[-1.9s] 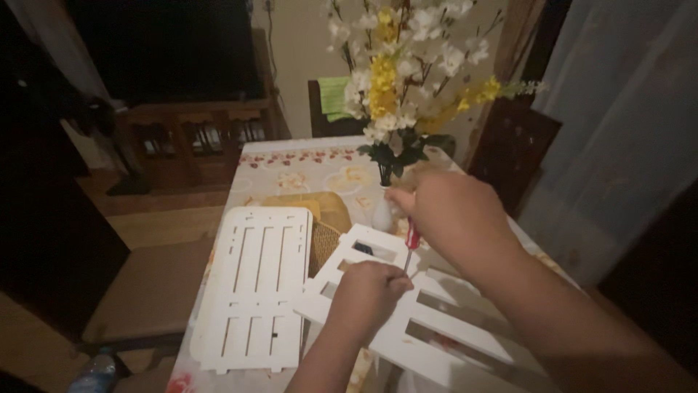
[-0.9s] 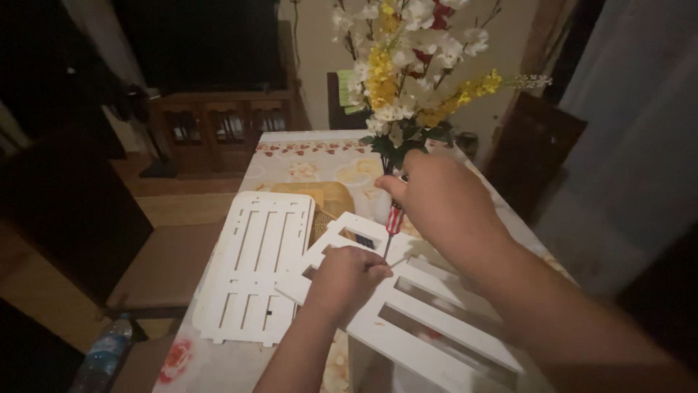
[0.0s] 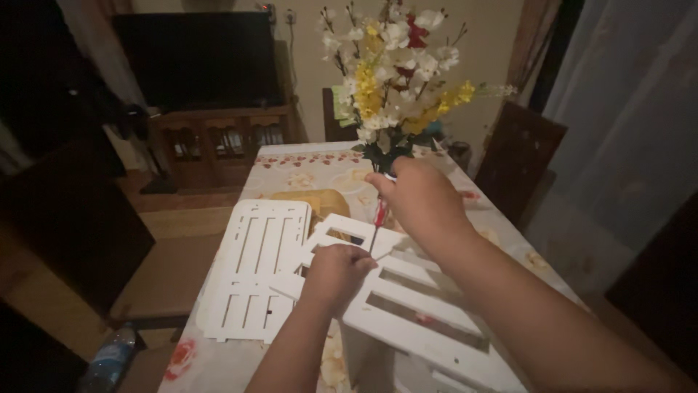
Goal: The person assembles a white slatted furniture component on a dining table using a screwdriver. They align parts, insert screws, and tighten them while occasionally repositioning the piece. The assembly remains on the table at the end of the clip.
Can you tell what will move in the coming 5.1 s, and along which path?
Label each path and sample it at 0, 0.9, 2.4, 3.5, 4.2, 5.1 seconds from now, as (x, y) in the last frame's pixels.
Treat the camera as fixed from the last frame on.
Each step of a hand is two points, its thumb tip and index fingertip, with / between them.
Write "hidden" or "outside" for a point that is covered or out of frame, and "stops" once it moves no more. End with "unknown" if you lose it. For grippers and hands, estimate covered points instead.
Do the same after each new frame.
red-handled screwdriver: (380, 216) (373, 223) (367, 226) (371, 231) stops
right hand: (371, 181)/(397, 184) (349, 181)/(372, 151) (370, 204)/(340, 187) (368, 212)/(356, 198) (367, 222)/(350, 202) (376, 216)/(361, 201)

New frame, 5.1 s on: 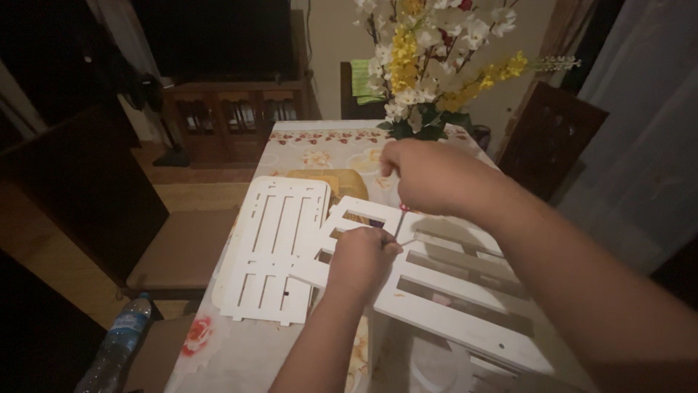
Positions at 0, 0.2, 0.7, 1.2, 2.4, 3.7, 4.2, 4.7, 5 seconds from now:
red-handled screwdriver: (404, 209) (400, 214) (409, 202) (406, 197) (410, 201) (402, 199) (405, 204) (397, 186) (395, 192)
right hand: (409, 193)/(393, 176) (396, 188)/(379, 173) (404, 174)/(412, 167) (390, 163)/(402, 126) (402, 168)/(429, 175) (403, 185)/(374, 175) (403, 178)/(405, 155) (388, 152)/(389, 142) (380, 163)/(392, 156)

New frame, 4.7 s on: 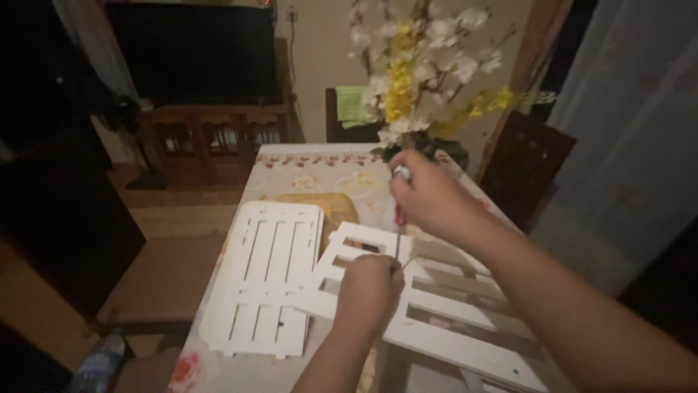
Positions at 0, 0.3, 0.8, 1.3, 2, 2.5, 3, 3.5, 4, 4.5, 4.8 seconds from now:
red-handled screwdriver: (400, 216) (399, 222) (393, 234) (392, 223) (391, 226) (397, 231) (404, 237) (398, 241) (405, 234) (400, 244) (400, 233)
right hand: (391, 184)/(390, 173) (384, 195)/(394, 187) (393, 203)/(374, 190) (379, 199)/(388, 174) (370, 192)/(387, 165) (394, 197)/(382, 193) (381, 190)/(414, 180) (399, 221)/(381, 209) (394, 204)/(407, 187) (390, 209)/(390, 187) (390, 200)/(400, 185)

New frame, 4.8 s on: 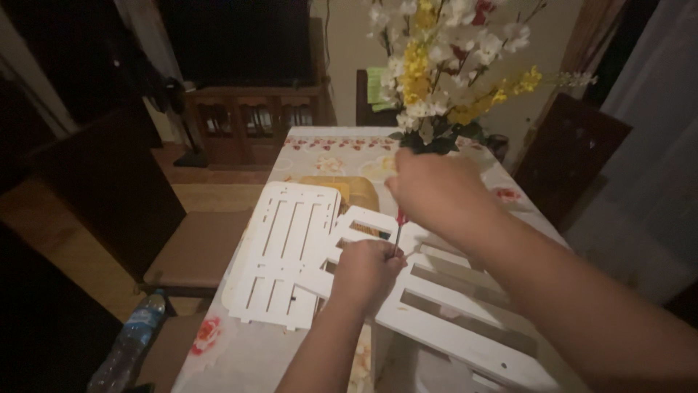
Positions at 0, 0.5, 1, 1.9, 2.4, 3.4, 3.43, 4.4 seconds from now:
right hand: (392, 185)/(406, 170) (387, 196)/(386, 153) (399, 211)/(391, 203) (409, 201)/(389, 184) (408, 180)/(407, 174) (416, 193)/(395, 175) (418, 192)/(396, 180) (410, 205)/(388, 189)

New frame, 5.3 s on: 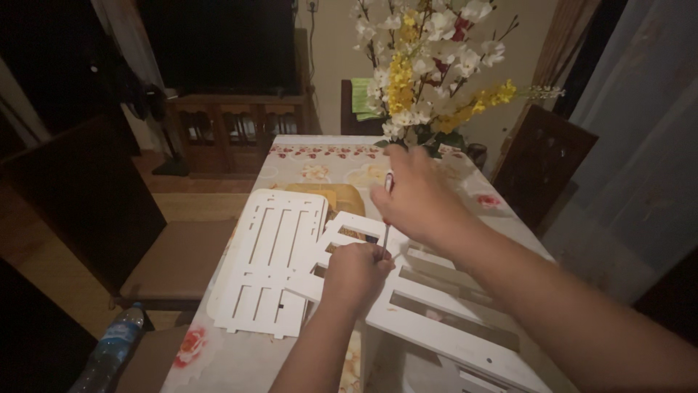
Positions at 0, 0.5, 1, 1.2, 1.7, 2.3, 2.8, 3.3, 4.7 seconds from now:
right hand: (379, 191)/(391, 154) (388, 209)/(371, 191) (383, 188)/(403, 188) (404, 201)/(389, 171) (381, 188)/(412, 183) (384, 199)/(364, 181) (397, 215)/(390, 200) (373, 186)/(402, 172) (397, 214)/(379, 201)

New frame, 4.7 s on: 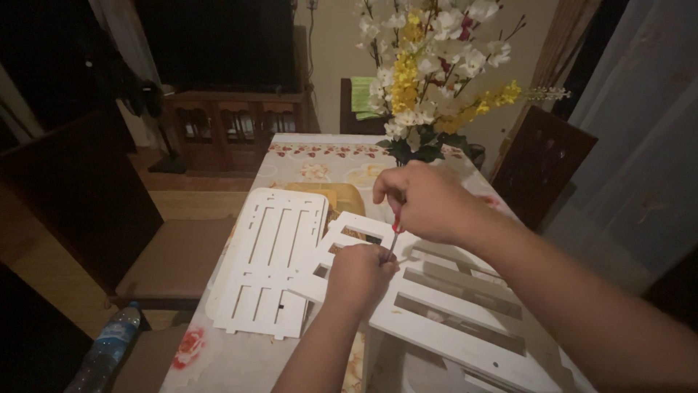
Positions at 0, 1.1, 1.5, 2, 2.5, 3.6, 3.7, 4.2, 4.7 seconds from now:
right hand: (401, 215)/(382, 202) (377, 204)/(389, 170) (400, 221)/(389, 201) (373, 199)/(388, 179) (400, 215)/(380, 208) (373, 192)/(400, 163) (378, 190)/(407, 187) (398, 217)/(376, 201) (384, 205)/(394, 191)

